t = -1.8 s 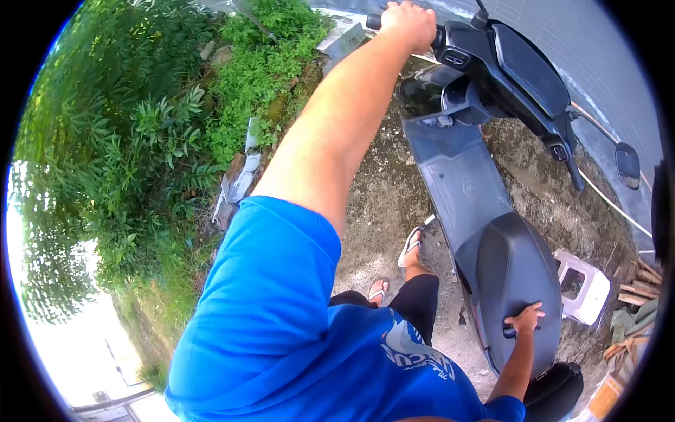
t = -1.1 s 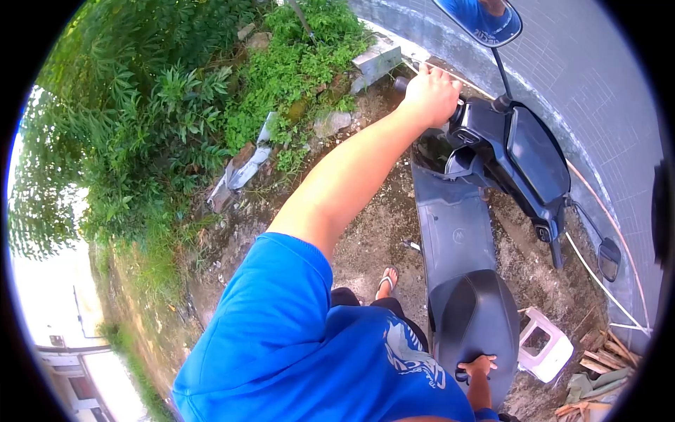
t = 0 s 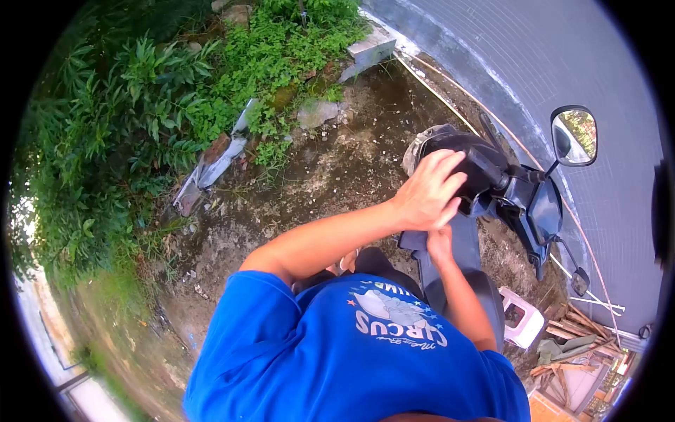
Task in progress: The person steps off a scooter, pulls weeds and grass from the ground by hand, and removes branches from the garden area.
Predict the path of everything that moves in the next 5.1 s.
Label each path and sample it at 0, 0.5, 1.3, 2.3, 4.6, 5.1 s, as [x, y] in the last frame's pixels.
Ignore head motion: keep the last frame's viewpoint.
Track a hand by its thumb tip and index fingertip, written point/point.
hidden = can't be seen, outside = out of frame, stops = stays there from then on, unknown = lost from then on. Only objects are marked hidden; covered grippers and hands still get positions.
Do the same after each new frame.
dark gray phone: [415, 242] [338, 171] [269, 134] [331, 98] hidden hidden
leafy grass stalk: hidden hidden [364, 36] [369, 42] hidden outside
left hand: [455, 202]/[463, 176] [338, 139]/[340, 146] [275, 126]/[269, 128] [334, 97]/[328, 98] unknown
right hand: [429, 215]/[422, 227] [342, 132]/[329, 144] [362, 101]/[369, 108] [358, 63]/[361, 60] unknown

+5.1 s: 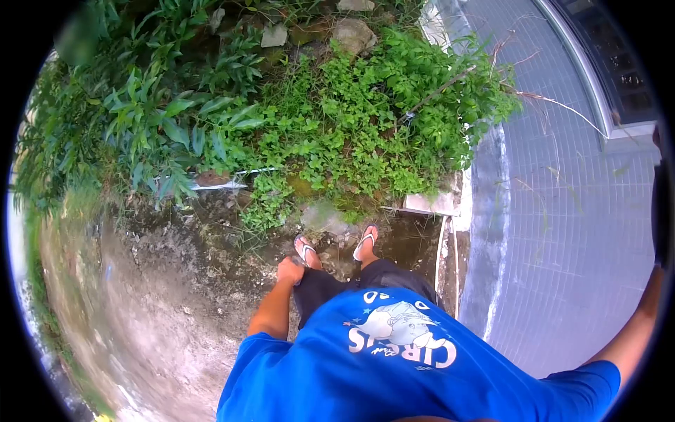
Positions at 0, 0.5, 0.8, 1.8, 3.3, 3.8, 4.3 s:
dark gray phone: hidden [296, 297] [310, 285] [378, 222] [399, 210] [306, 231] hidden
leafy grass stalk: [548, 174] [512, 24] [424, 8] hidden [483, 57] [430, 45] hidden
left hand: [301, 263]/[291, 262] [297, 288]/[286, 290] [297, 275]/[286, 277] [384, 219]/[376, 217] [405, 214]/[391, 209] [316, 231]/[304, 229] unknown

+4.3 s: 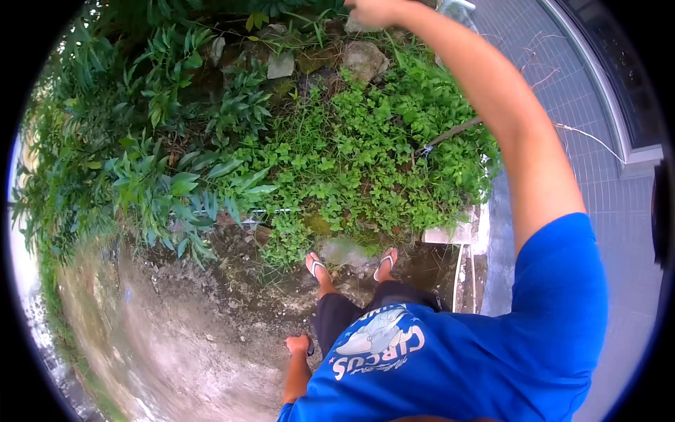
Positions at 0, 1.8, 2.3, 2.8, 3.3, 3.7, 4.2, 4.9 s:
dark gray phone: hidden [315, 318] [322, 282] [331, 235] [391, 171] [437, 153] [281, 201] [309, 31]
thin branching stem with narrow leaves: hidden hidden hidden hidden [455, 93] [506, 81] [384, 33] [337, 26]

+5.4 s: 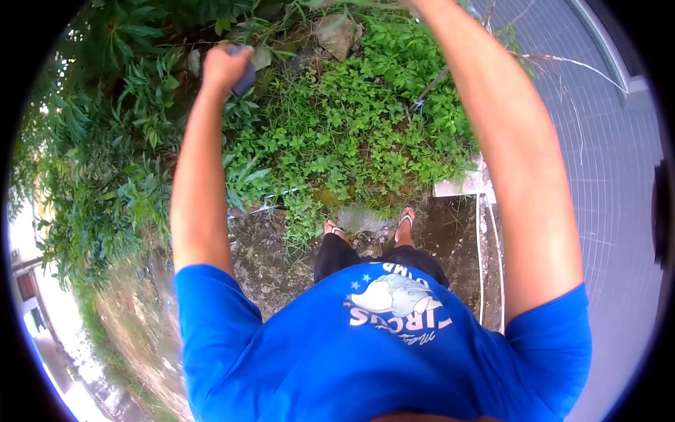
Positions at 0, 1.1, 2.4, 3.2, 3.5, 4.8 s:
dark gray phone: hidden [385, 235] [390, 276] [344, 298] [327, 305] [370, 274]

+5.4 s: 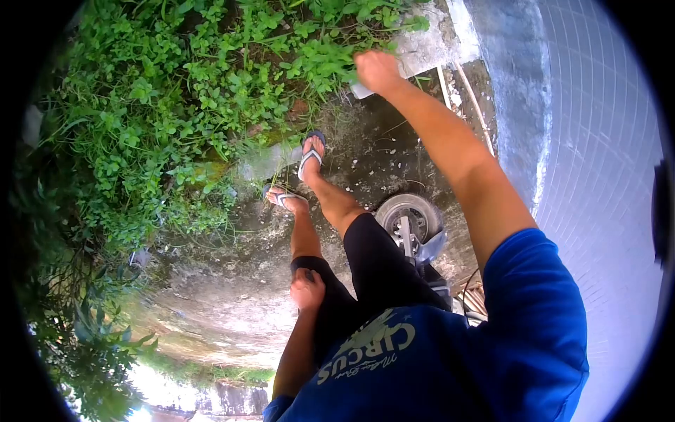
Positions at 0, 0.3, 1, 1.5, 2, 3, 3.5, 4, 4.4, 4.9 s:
dark gray phone: [309, 276] [307, 274] [303, 273] [302, 273] [299, 272] [293, 269] [293, 268] [291, 270] stops
bunch of grass and weeds: [353, 58] [329, 60] [337, 38] hidden hidden [329, 22] [371, 42] [310, 132] [315, 88] [290, 79]
left hand: [314, 271]/[308, 274] [312, 269]/[306, 270] [309, 269]/[303, 271] [305, 269]/[301, 271] [303, 265]/[299, 269] [296, 263]/[293, 268] [297, 264]/[292, 267] [294, 267]/[289, 268] [292, 268]/[288, 271] [292, 270]/[288, 273]
right hand: [363, 65]/[364, 67] [347, 65]/[347, 62] [335, 34]/[343, 26] [357, 6]/[356, 9] [331, 12]/[332, 10] [330, 13]/[333, 11] [353, 27]/[353, 31] [311, 129]/[316, 118] [317, 83]/[317, 75] [299, 79]/[296, 74]

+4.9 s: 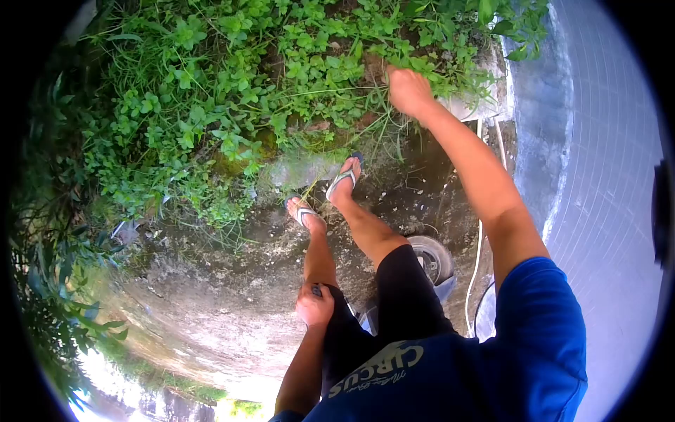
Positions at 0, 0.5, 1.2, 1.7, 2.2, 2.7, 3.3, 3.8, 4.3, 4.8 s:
dark gray phone: [316, 291] [314, 284] [310, 278] [314, 277] [317, 277] [326, 280] [306, 288] [287, 287] [276, 289] [265, 291]
bunch of grass and weeds: [384, 84] [346, 56] [343, 2] [324, 38] [316, 164] [433, 116] [378, 43] [341, 70] [206, 237] [159, 153]
white plastic string: hidden hidden hidden outside outside outside outside [360, 5] outside outside
left hand: [320, 287]/[314, 290] [319, 276]/[313, 280] [314, 272]/[308, 277] [318, 269]/[312, 276] [324, 271]/[315, 276] [335, 278]/[326, 279] [312, 283]/[302, 284] [291, 285]/[282, 285] [282, 282]/[270, 286] [266, 287]/[261, 288]
right hand: [398, 86]/[393, 82] [354, 54]/[355, 54] outside [342, 36]/[338, 38] [334, 171]/[325, 160] [447, 108]/[436, 99] [392, 32]/[384, 30] [367, 70]/[358, 65] [233, 257]/[229, 244] [182, 157]/[180, 151]

